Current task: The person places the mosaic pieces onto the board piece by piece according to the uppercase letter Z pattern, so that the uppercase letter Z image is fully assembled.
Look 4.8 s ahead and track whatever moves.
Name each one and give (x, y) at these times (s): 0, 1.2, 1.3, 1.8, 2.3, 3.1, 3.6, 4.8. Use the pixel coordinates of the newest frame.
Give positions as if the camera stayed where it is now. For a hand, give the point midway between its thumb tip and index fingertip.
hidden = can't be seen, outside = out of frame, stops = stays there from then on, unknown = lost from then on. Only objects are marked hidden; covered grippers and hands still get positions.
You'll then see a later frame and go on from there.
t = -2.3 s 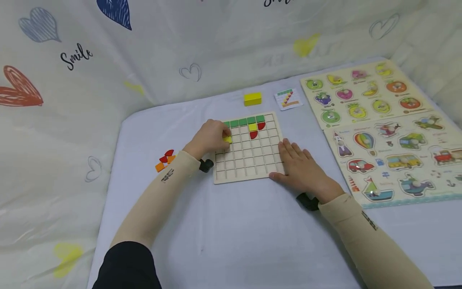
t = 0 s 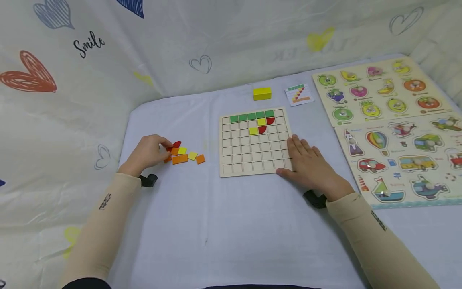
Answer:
red quarter-circle tile: (170, 149) (172, 148) (172, 148) (171, 149) (198, 140) (255, 138) stops
left hand: (177, 150) (177, 151) (177, 151) (177, 151) (205, 144) (261, 141) (261, 140) (192, 149)

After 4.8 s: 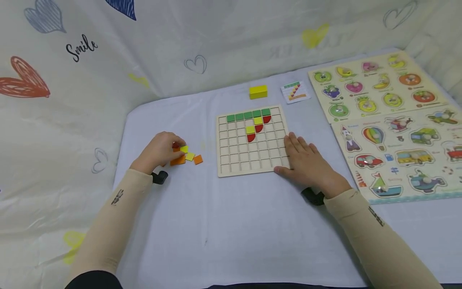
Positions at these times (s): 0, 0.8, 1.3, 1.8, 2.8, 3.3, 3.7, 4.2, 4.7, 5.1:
yellow square tile: (184, 149) (203, 142) (236, 139) (243, 139) stops
red quarter-circle tile: (175, 145) (175, 145) (175, 145) (175, 145) (175, 145) (180, 142) (187, 139) (189, 143) (210, 141) (235, 147)
left hand: (189, 150) (210, 144) (243, 140) (250, 140) (177, 146) (183, 143) (200, 142) (194, 144) (217, 144) (242, 150)

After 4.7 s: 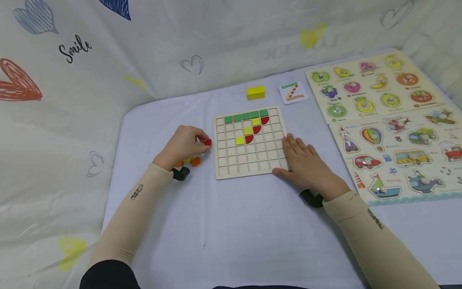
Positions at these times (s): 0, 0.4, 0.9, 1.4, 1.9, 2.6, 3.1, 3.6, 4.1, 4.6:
red quarter-circle tile: (208, 142) (233, 148) (241, 148) stops
yellow square tile: (188, 161) hidden hidden hidden (185, 157) (189, 154) (217, 151) (222, 150) stops
left hand: (215, 146) (241, 151) (248, 151) (224, 150) (195, 158) (196, 156) (225, 152) (232, 151) stops

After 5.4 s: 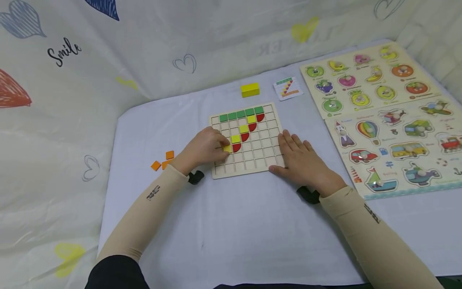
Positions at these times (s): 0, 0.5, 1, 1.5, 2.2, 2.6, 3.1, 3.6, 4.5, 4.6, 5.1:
orange square tile: hidden (191, 159) (189, 160) (214, 159) (228, 158) stops
orange square tile: hidden hidden hidden hidden (172, 162) (172, 162) (172, 162) (167, 163) (207, 158) (210, 157) (235, 156)
left hand: (232, 149) (202, 158) (197, 160) (223, 160) (236, 159) (216, 161) (187, 167) (174, 162) (213, 160) (218, 159) (243, 157)

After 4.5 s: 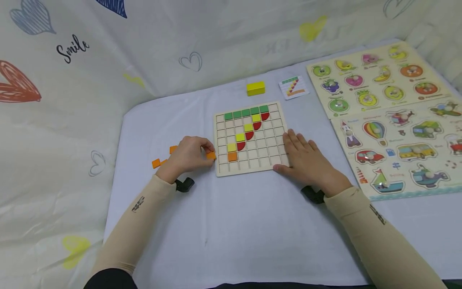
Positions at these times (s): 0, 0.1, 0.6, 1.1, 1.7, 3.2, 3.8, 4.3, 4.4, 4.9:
orange square tile: (212, 156) (215, 155) (240, 155) stops
orange square tile: (173, 149) (173, 149) (173, 149) (173, 149) hidden (215, 147) (253, 152) stops
left hand: (218, 158) (222, 157) (247, 155) (249, 156) (203, 152) (220, 148) (258, 153) (255, 154) (252, 154) (217, 156)

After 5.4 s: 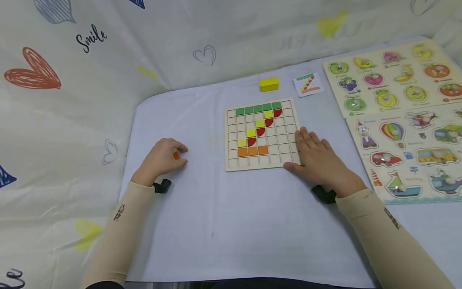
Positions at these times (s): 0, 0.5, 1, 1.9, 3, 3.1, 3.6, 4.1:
orange square tile: (176, 156) (171, 156) (185, 152) (271, 151) stops
left hand: (192, 156) (176, 156) (191, 154) (278, 152) (252, 149) (244, 149) (193, 156) (165, 159)

